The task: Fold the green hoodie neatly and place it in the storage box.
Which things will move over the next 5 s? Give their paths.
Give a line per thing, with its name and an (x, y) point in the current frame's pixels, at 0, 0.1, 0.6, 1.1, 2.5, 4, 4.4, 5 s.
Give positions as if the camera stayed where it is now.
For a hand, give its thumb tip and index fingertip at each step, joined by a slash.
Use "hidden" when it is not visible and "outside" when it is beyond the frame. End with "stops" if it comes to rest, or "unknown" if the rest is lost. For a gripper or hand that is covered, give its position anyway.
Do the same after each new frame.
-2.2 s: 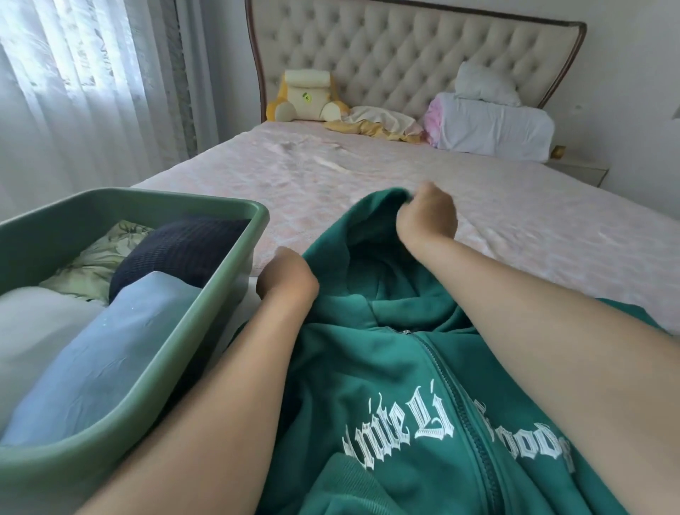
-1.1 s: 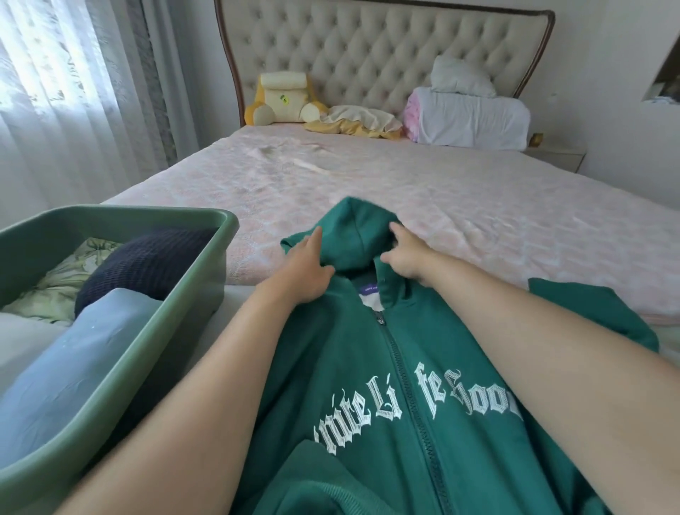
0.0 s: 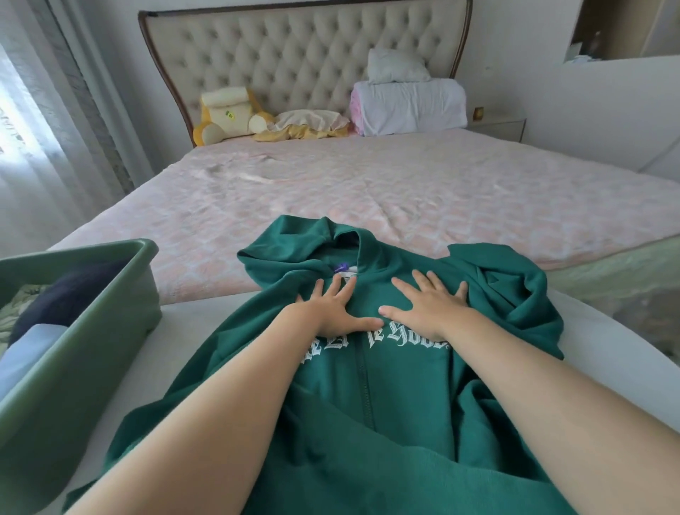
green zip-up hoodie: (367, 388) (366, 387) (364, 395) (359, 383) outside (351, 476) (353, 473) (325, 512)
left hand: (383, 323)/(356, 278) (362, 303)/(348, 275) (223, 318)/(242, 316) (257, 314)/(240, 302) outside (97, 492)/(122, 438) (120, 407)/(163, 385) (59, 319)/(31, 265)
right hand: (379, 306)/(395, 276) (380, 307)/(396, 277) (276, 368)/(282, 317) (272, 357)/(279, 309) outside (233, 436)/(212, 436) (268, 402)/(255, 404) (106, 355)/(122, 356)

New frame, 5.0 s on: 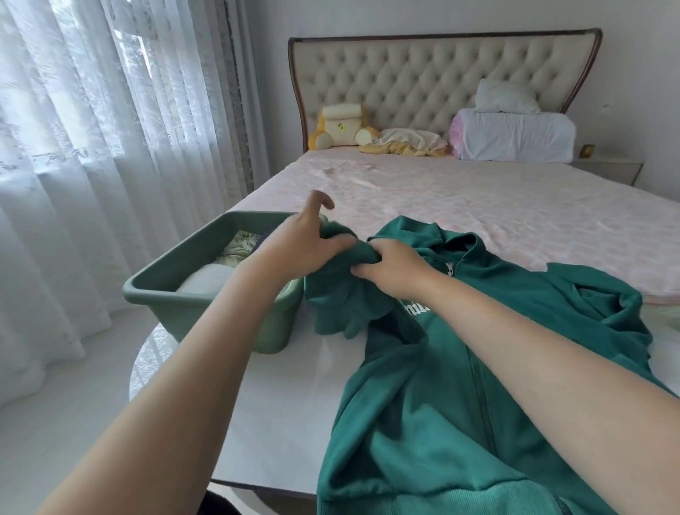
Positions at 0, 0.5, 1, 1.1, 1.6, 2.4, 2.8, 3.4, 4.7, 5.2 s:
green zip-up hoodie: (473, 372) (464, 364) (459, 360) (463, 363) (463, 365) (460, 366) (461, 374) (464, 376) (461, 391) (449, 376)
left hand: (346, 239)/(333, 210) (257, 206)/(257, 158) (327, 256)/(333, 249) (357, 276)/(370, 268) (367, 289)/(367, 283) (363, 285)/(351, 283) (358, 340)/(359, 314) (303, 367)/(322, 344) (593, 418)/(579, 388) (442, 299)/(433, 299)
right hand: (351, 266)/(360, 268) (327, 263)/(338, 225) (362, 285)/(345, 276) (368, 315)/(364, 297) (388, 314)/(398, 288) (386, 299)/(402, 281) (370, 351)/(368, 324) (338, 380)/(340, 347) (596, 419)/(585, 361) (480, 318)/(473, 297)

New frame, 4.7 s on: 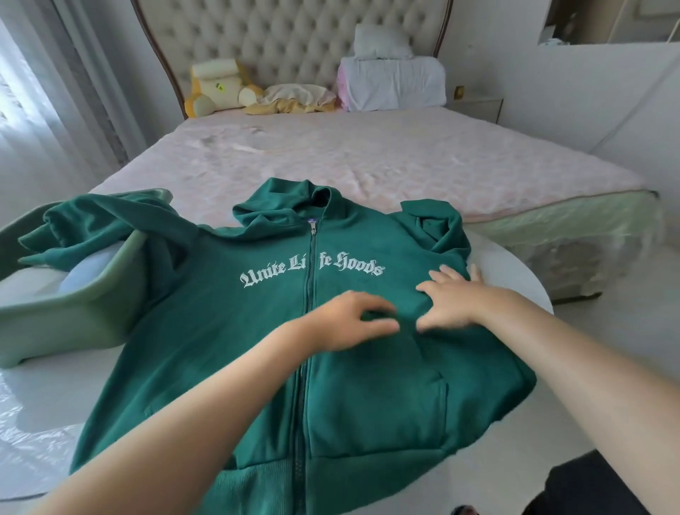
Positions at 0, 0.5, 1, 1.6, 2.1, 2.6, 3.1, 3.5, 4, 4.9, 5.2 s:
green zip-up hoodie: (308, 334) (313, 323) (322, 310) (319, 303) (308, 308) (311, 333) (304, 325) (302, 326) (302, 328) (311, 329) (311, 324)
left hand: (398, 328)/(396, 306) (297, 254)/(294, 256) (266, 198)/(274, 191) (274, 187)/(274, 186) (262, 268)/(263, 265) (262, 263)/(252, 243) (268, 233)/(269, 217) (268, 233)/(260, 244) (221, 252)/(228, 245) (264, 258)/(271, 251) (237, 230)/(244, 223)
right hand: (414, 328)/(414, 282) (332, 264)/(329, 247) (316, 204)/(307, 188) (306, 207)/(303, 170) (298, 260)/(301, 254) (305, 262)/(301, 246) (292, 231)/(282, 216) (295, 212)/(314, 228) (338, 245)/(332, 246) (319, 241)/(312, 247) (286, 258)/(296, 227)

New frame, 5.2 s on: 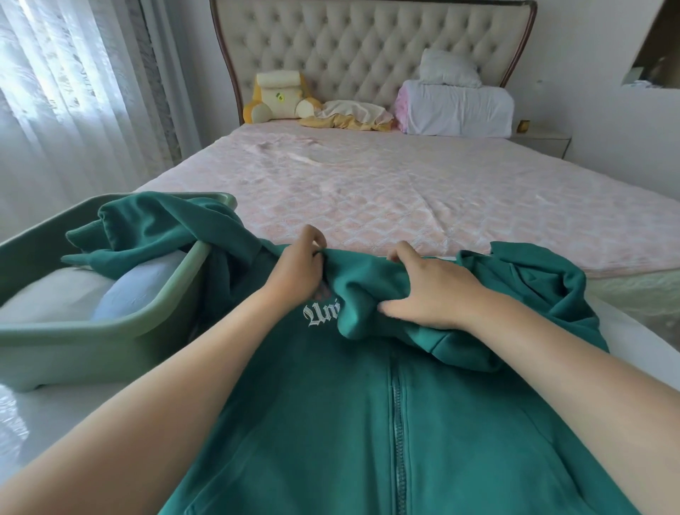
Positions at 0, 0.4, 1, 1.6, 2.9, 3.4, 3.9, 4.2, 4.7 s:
green zip-up hoodie: (396, 395) (395, 394) (395, 393) (391, 412) (393, 418) (395, 417) (393, 418) (390, 419) (388, 411)
left hand: (311, 255)/(321, 248) (352, 291)/(363, 253) (295, 293)/(314, 299) (384, 329)/(381, 313) (403, 299)/(390, 284) (388, 301)/(409, 289) (438, 372)/(453, 369) (409, 369)/(394, 324) (340, 278)/(337, 260)
right hand: (377, 303)/(391, 264) (428, 268)/(410, 265) (347, 345)/(332, 328) (448, 315)/(418, 311) (418, 317)/(410, 295) (410, 327)/(427, 315) (481, 328)/(467, 339) (403, 337)/(403, 309) (452, 286)/(444, 267)

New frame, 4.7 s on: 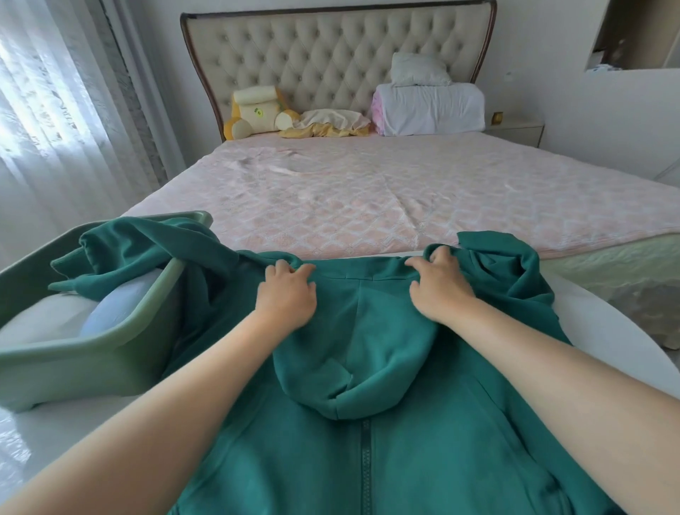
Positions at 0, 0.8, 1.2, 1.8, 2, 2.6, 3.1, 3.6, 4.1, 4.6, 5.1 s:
green zip-up hoodie: (365, 398) (362, 373) (363, 375) (367, 383) (371, 386) (335, 384) (343, 378) (362, 378) (366, 382) stops
left hand: (310, 280)/(308, 263) (337, 262)/(332, 251) (348, 294)/(337, 271) (333, 331)/(327, 297) (313, 327)/(317, 302) (76, 260)/(96, 226) (154, 229)/(169, 226) (335, 304)/(362, 279) (290, 299)/(309, 281) (274, 289)/(292, 286) (287, 325)/(288, 317)
right hand: (415, 277)/(409, 260) (406, 258)/(412, 229) (346, 279)/(355, 253) (341, 319)/(342, 290) (340, 321)/(345, 296) (134, 248)/(139, 203) (226, 243)/(224, 241) (372, 317)/(362, 335) (373, 290)/(392, 305) (383, 315)/(376, 299) (386, 310)/(374, 288)

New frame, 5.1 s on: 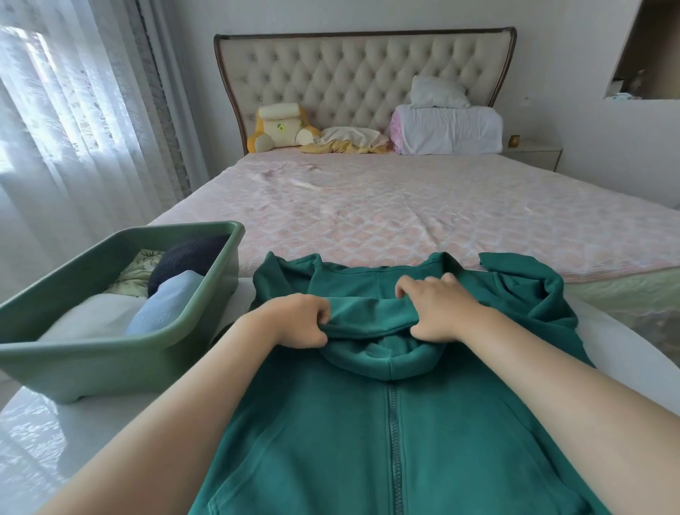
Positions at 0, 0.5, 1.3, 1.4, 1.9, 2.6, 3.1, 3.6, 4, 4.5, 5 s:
left hand: (317, 335)/(318, 327) (295, 307)/(311, 317) (300, 301)/(316, 295) (296, 295)/(306, 290) (293, 288)/(297, 289) (307, 297)/(293, 286) (379, 347)/(399, 311) (403, 336)/(406, 335) (457, 310)/(452, 293) (515, 311)/(505, 295) (493, 283)/(486, 259)
right hand: (413, 325)/(401, 304) (392, 303)/(394, 316) (434, 302)/(415, 278) (416, 302)/(390, 279) (380, 300)/(386, 301) (370, 316)/(369, 292) (463, 356)/(441, 310) (516, 328)/(485, 329) (471, 338)/(463, 316) (555, 311)/(570, 293) (535, 281)/(546, 275)

